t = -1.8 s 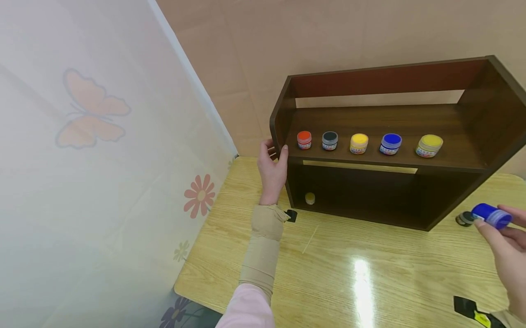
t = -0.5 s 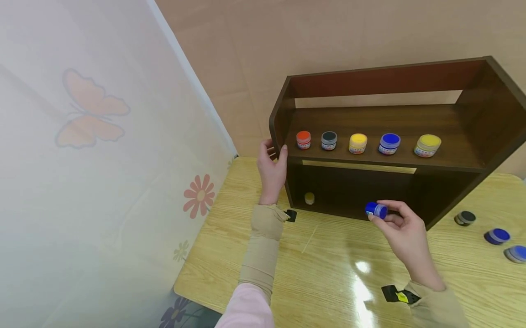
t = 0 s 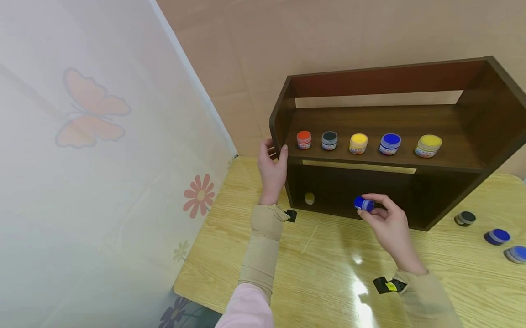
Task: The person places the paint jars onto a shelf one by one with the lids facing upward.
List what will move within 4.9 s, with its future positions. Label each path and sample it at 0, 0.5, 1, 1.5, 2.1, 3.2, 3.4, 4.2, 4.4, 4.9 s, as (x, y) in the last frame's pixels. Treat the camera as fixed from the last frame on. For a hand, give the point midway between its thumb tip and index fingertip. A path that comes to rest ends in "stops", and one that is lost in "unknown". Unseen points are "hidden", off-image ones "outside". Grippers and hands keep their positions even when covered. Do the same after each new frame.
dark blue paint jar: (364, 204) (354, 197) (345, 195) (338, 193) (333, 193) (329, 200) stops
right hand: (368, 206) (359, 199) (350, 194) (341, 194) (338, 195) (333, 201) stops

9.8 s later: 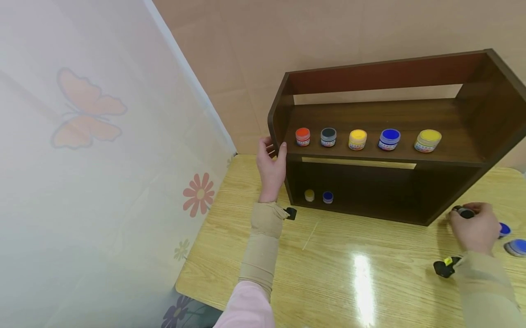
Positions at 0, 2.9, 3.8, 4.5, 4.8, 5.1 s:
black paint jar: (464, 213) (513, 180) (419, 185) (379, 188) (371, 187) (365, 187)
right hand: (472, 212) outside (424, 185) (384, 188) (376, 188) (370, 186)

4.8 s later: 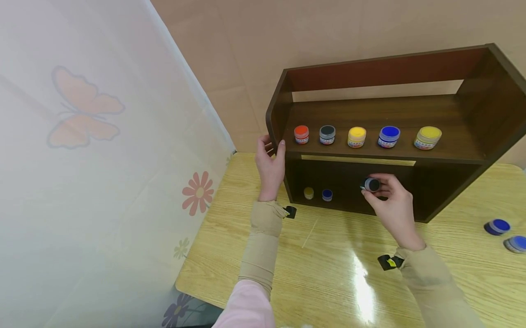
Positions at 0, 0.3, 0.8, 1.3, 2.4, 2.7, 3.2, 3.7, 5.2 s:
black paint jar: (371, 185) (365, 185) (358, 190) (353, 194) (348, 197) stops
right hand: (375, 186) (370, 184) (363, 191) (359, 197) (354, 199) (355, 199) (354, 199) (353, 194) (382, 185)

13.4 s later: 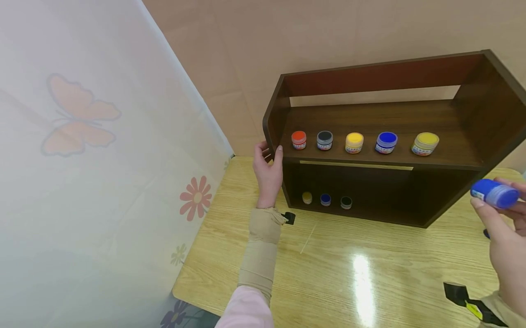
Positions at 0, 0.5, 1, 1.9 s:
lighter blue paint jar: (495, 193) (444, 192) (416, 195) (384, 205)
right hand: (507, 189) (453, 194) (423, 197) (391, 207)

